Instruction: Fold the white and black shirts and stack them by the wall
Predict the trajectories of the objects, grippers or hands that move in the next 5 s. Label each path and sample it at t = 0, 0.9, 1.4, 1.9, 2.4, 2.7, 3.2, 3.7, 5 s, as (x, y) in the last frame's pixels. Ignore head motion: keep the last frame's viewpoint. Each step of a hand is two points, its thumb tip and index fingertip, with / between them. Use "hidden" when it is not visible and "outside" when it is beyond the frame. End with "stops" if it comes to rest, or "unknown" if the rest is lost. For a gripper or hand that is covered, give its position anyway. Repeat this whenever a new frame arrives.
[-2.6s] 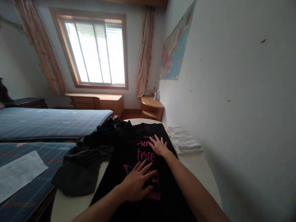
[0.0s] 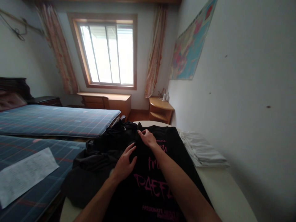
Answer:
black T-shirt with pink lettering: (155, 173) (165, 175) (163, 174) (164, 172) (165, 169) (165, 170) (164, 176) (164, 176) (166, 188)
left hand: (135, 156)/(138, 146) (153, 179)/(160, 165) (157, 190)/(165, 177) (154, 185)/(159, 168) (153, 187)/(158, 168) (154, 185)/(158, 167) (164, 200)/(158, 191) (172, 217)/(175, 201) (166, 215)/(166, 189)
right hand: (139, 131)/(143, 133) (155, 136)/(155, 130) (159, 144)/(157, 137) (150, 139)/(150, 135) (146, 133)/(150, 129) (151, 135)/(152, 131) (159, 151)/(163, 153) (165, 148)/(166, 145) (168, 183)/(167, 164)

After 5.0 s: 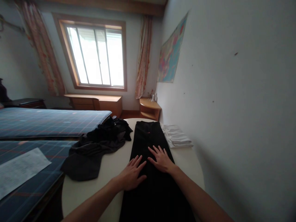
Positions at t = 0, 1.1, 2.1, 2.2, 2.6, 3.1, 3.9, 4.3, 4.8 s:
black T-shirt with pink lettering: (150, 168) (147, 153) (147, 154) (147, 153) (146, 153) (147, 156) stops
left hand: (145, 176)/(146, 162) (140, 161)/(144, 153) (138, 155)/(139, 147) (138, 156)/(139, 147) (140, 160)/(141, 149) (145, 185)/(148, 164) (143, 206)/(147, 194) (140, 195)/(146, 194) (131, 194)/(142, 186)
right hand: (148, 158)/(149, 147) (146, 131)/(145, 129) (141, 138)/(145, 133) (141, 136)/(144, 131) (140, 141)/(141, 135) (145, 180)/(147, 164) (150, 188)/(149, 174) (148, 197)/(147, 180) (160, 200)/(147, 179)

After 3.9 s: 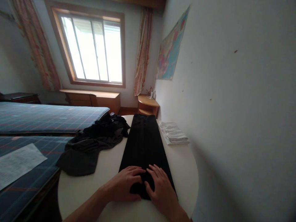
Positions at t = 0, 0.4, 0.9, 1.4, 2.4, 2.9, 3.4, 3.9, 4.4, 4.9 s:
black T-shirt with pink lettering: (146, 153) (145, 152) (145, 151) (146, 151) (145, 147) (145, 156) (143, 168) (142, 168) (144, 156) (143, 159)
left hand: (139, 199)/(144, 188) (137, 190)/(143, 188) (127, 188)/(139, 181) (125, 170)/(131, 169) (135, 169)/(142, 157) (129, 188)/(131, 188) (128, 176)/(133, 166) (125, 173)/(130, 167) (135, 145)/(138, 136) (136, 159)/(137, 148)
right hand: (147, 182)/(146, 170) (144, 191)/(144, 175) (156, 193)/(144, 174) (170, 190)/(160, 181) (154, 164)/(151, 156) (152, 189)/(147, 190) (156, 181)/(155, 173) (158, 177)/(155, 174) (153, 143)/(151, 138) (149, 159)/(149, 148)

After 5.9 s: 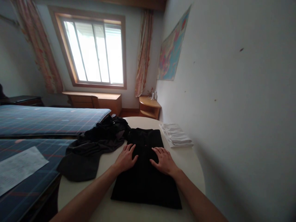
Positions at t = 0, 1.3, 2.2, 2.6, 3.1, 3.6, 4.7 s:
black T-shirt with pink lettering: (146, 168) (150, 173) (147, 171) (147, 172) (145, 172) (145, 172) (148, 159)
left hand: (137, 155)/(135, 145) (134, 139)/(134, 138) (137, 142)/(138, 133) (142, 145)/(140, 139) (142, 144)/(139, 138) (140, 142)/(138, 136) (134, 129)/(138, 127)
right hand: (151, 160)/(152, 149) (165, 143)/(163, 141) (150, 141)/(150, 136) (148, 145)/(150, 138) (147, 145)/(150, 139) (152, 141)/(154, 137) (161, 130)/(158, 127)

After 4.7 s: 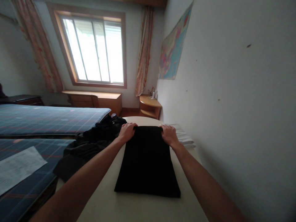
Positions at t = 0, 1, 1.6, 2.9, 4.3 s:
black T-shirt with pink lettering: (148, 160) (148, 177) (146, 175) (149, 173) (148, 177)
left hand: (134, 129)/(138, 127) (120, 177)/(132, 171) (156, 193)/(162, 169) (158, 190)/(162, 181) (142, 162)/(145, 159)
right hand: (162, 130)/(159, 127) (176, 175)/(164, 168) (173, 185)/(163, 178) (172, 158)/(168, 156) (148, 167)/(148, 152)

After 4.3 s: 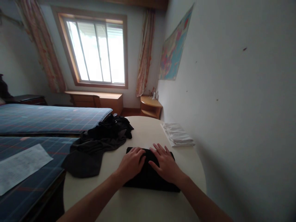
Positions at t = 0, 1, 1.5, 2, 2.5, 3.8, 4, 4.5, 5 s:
black T-shirt with pink lettering: (150, 169) (150, 170) (164, 159) (172, 128) (178, 131) stops
left hand: (144, 157)/(146, 155) (131, 151)/(131, 143) (135, 152)/(135, 145) (136, 157)/(136, 149) (136, 157)/(136, 148) (137, 147)/(139, 145) (124, 137)/(124, 131) (119, 134)/(118, 128) (124, 136)/(125, 131)
right hand: (149, 162)/(149, 149) (145, 157)/(148, 156) (161, 143)/(161, 139) (170, 117)/(172, 115) (178, 125)/(182, 124) (149, 148)/(152, 142) stops

